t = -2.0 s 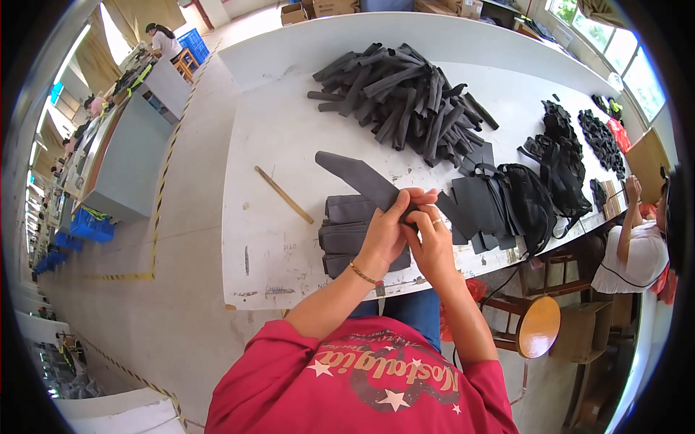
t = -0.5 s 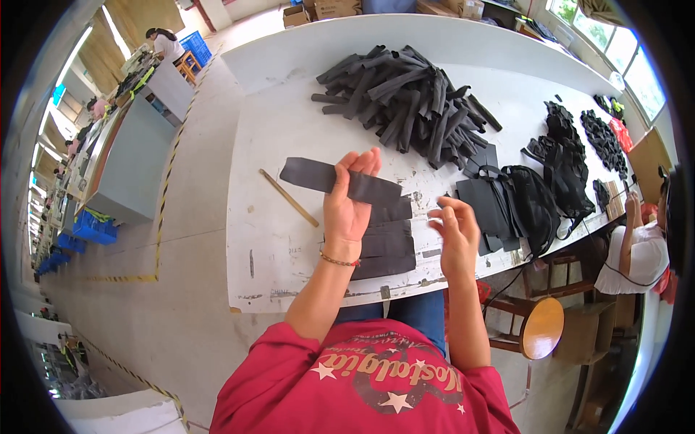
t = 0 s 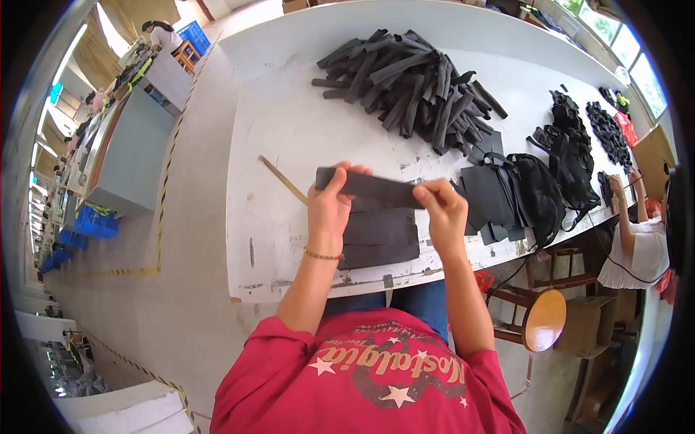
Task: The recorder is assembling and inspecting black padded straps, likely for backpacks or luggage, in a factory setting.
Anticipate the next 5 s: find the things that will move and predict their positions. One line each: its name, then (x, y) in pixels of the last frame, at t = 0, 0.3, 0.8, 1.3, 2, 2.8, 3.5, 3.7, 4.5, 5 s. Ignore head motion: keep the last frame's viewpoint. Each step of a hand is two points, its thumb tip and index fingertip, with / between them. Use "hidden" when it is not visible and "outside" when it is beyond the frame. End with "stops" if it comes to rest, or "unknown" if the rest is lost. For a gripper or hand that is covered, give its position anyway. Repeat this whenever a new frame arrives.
black padded strap: (370, 188) (364, 189) (350, 197) stops
black fabric strap sleeve: hidden hidden hidden (413, 103) (406, 152) (400, 172) (380, 162) (387, 167) (369, 163) (361, 165)
flat dark padding strip: hidden hidden hidden (450, 208) (453, 186) (441, 205) (452, 202) (461, 203) (418, 210) (409, 200)
left hand: (338, 165)/(346, 162) (336, 169)/(336, 165) (353, 175)/(350, 174) (413, 116)/(407, 112) (405, 148)/(405, 154) (402, 162)/(409, 164) (385, 155)/(393, 157) (393, 159)/(402, 162) (408, 169)/(424, 175) (394, 172)/(413, 174)
right hand: (417, 190)/(418, 190) (405, 179)/(404, 182) (418, 190)/(428, 187) (456, 223)/(459, 216) (437, 185)/(441, 173) (427, 192)/(429, 197) (440, 211)/(446, 192) (440, 203)/(443, 188) (413, 212)/(424, 197) (406, 208)/(411, 203)

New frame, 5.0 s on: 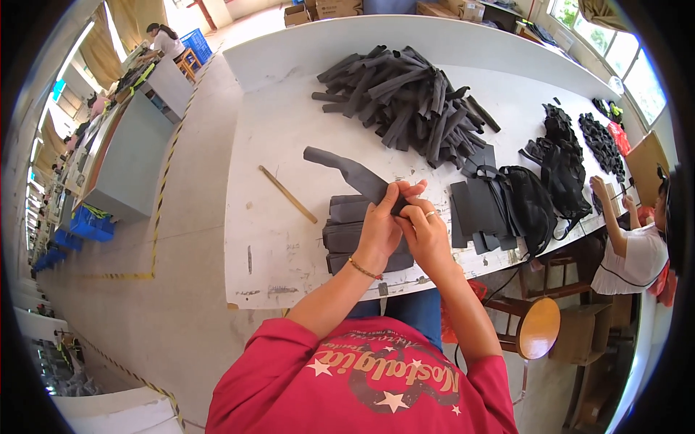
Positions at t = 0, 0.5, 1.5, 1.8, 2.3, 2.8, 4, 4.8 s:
black fabric strap sleeve: (358, 177) (360, 179) (367, 186) (369, 196) (372, 191) (374, 201) (391, 189) (410, 223)
flat dark padding strip: (404, 210) (424, 207) hidden hidden hidden hidden hidden hidden
left hand: (390, 184)/(408, 186) (371, 164)/(390, 162) (369, 169)/(388, 168) (350, 170)/(371, 165) (362, 163)/(381, 159) (342, 186)/(346, 179) (377, 188)/(382, 189) (403, 221)/(404, 223)
right hand: (401, 218)/(405, 213) (427, 220)/(433, 217) (412, 225)/(415, 222) (416, 234)/(418, 233) (418, 225)/(421, 223) (430, 230)/(427, 226) (413, 234)/(411, 225) (424, 217)/(415, 213)

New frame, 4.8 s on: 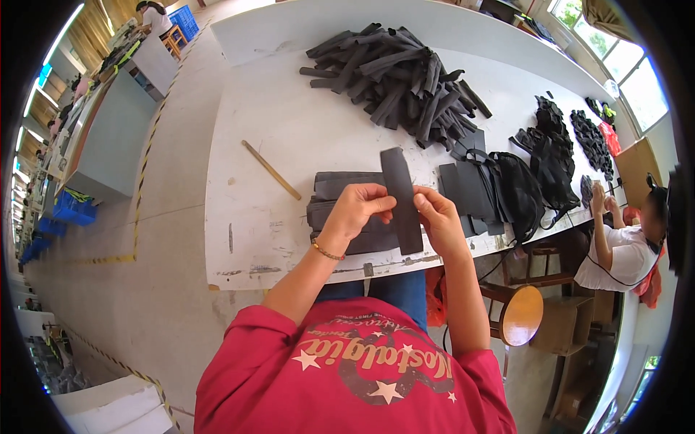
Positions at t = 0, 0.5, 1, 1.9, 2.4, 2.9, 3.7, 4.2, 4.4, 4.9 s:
black fabric strap sleeve: (402, 201) (393, 191) (358, 183) (335, 182) stops
black fabric strap sleeve: hidden hidden hidden (427, 120) (401, 143) (369, 158) (378, 156) (367, 156) (360, 152) (352, 150)
flat dark padding strip: hidden hidden hidden (439, 188) (451, 198) (429, 204) (438, 193) (415, 212) (404, 205) (402, 194)
left hand: (394, 198)/(395, 201) (377, 176)/(380, 180) (331, 181)/(323, 186) (420, 124)/(416, 121) (406, 143)/(402, 141) (380, 151)/(381, 155) (394, 153)/(396, 156) (398, 156)/(410, 159) (400, 162)/(414, 168) (380, 153)/(399, 158)
right hand: (416, 195)/(407, 191) (414, 204)/(410, 202) (388, 176)/(394, 172) (440, 207)/(442, 203) (446, 210)/(458, 205) (421, 214)/(429, 192) (430, 198)/(433, 184) (409, 217)/(416, 204) (400, 202)/(404, 192) (406, 207)/(411, 202)

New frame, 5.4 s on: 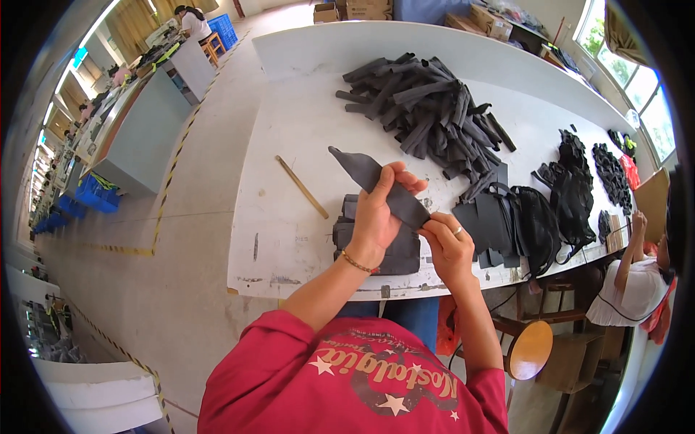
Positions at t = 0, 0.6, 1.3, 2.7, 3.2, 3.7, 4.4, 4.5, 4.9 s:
black fabric strap sleeve: (380, 187) (384, 189) (385, 189) (397, 242) (396, 207) (397, 209) (403, 212) (401, 212) (384, 207)
left hand: (384, 168)/(401, 167) (392, 180)/(411, 177) (382, 170)/(406, 165) (413, 237)/(420, 252) (410, 204)/(424, 218) (401, 183)/(409, 178) (412, 185)/(419, 192) (411, 187)/(418, 194) (375, 173)/(384, 178)
right hand: (424, 231)/(429, 226) (423, 229)/(425, 224) (426, 222)/(433, 222) (421, 216)/(419, 202) (424, 184)/(429, 183) (417, 222)/(413, 221) (416, 210)/(415, 207) (416, 209)/(414, 207) (419, 215)/(419, 209)

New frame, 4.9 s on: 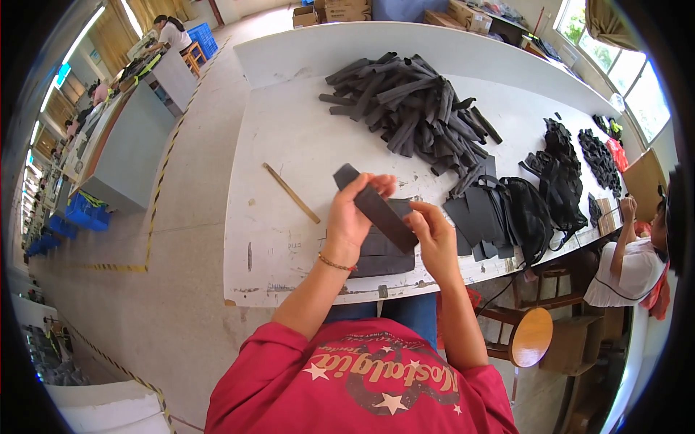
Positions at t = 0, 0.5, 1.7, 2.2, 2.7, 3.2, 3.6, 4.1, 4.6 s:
black fabric strap sleeve: (376, 208) (376, 201) (358, 207) stops
black fabric strap sleeve: (467, 180) (467, 180) (467, 180) (459, 183) (411, 189) (405, 195) (384, 194) (376, 183) (372, 181)
flat dark padding strip: hidden hidden hidden hidden hidden hidden hidden (454, 216) (444, 230)
left hand: (365, 174)/(374, 179) (352, 167)/(360, 169) (410, 192)/(410, 194) (413, 189)/(418, 199) (419, 185)/(424, 181) (406, 188)/(409, 177) (398, 194)/(404, 184) (380, 182)/(383, 179) (378, 176)/(381, 176)
right hand: (411, 214)/(411, 208) (414, 223)/(411, 224) (459, 197)/(464, 203) (448, 202)/(450, 199) (456, 217)/(465, 216) (432, 223)/(434, 220) (427, 226)/(429, 228) (456, 226)/(458, 222) (439, 244)/(452, 234)

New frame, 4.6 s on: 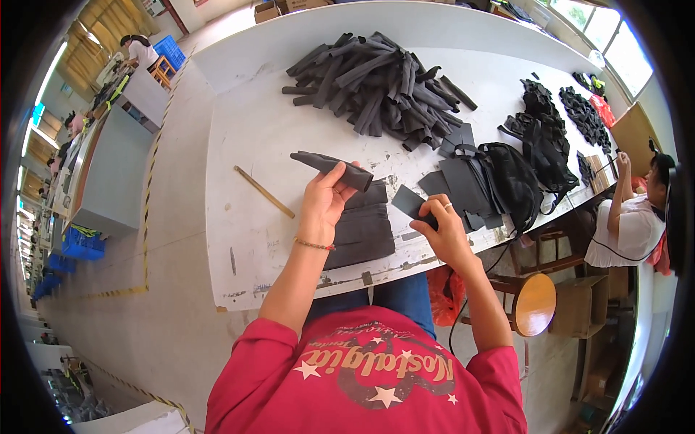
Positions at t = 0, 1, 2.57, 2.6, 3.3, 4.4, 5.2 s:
black fabric strap sleeve: (333, 169) (351, 176) (318, 159) (319, 158) (317, 166) (326, 170) (321, 170)
flat dark padding strip: (418, 208) (413, 193) hidden hidden hidden hidden hidden
left hand: (341, 163)/(345, 162) (359, 169)/(365, 168) (355, 164)/(366, 168) (350, 162)/(362, 164) (339, 155)/(353, 168) (325, 153)/(343, 148) (300, 151)/(319, 140)
right hand: (416, 224)/(427, 211) (406, 202)/(401, 187) (371, 216)/(371, 209) (370, 215)/(371, 209) (365, 209)/(364, 204) (378, 202)/(378, 199) (379, 185)/(388, 185)

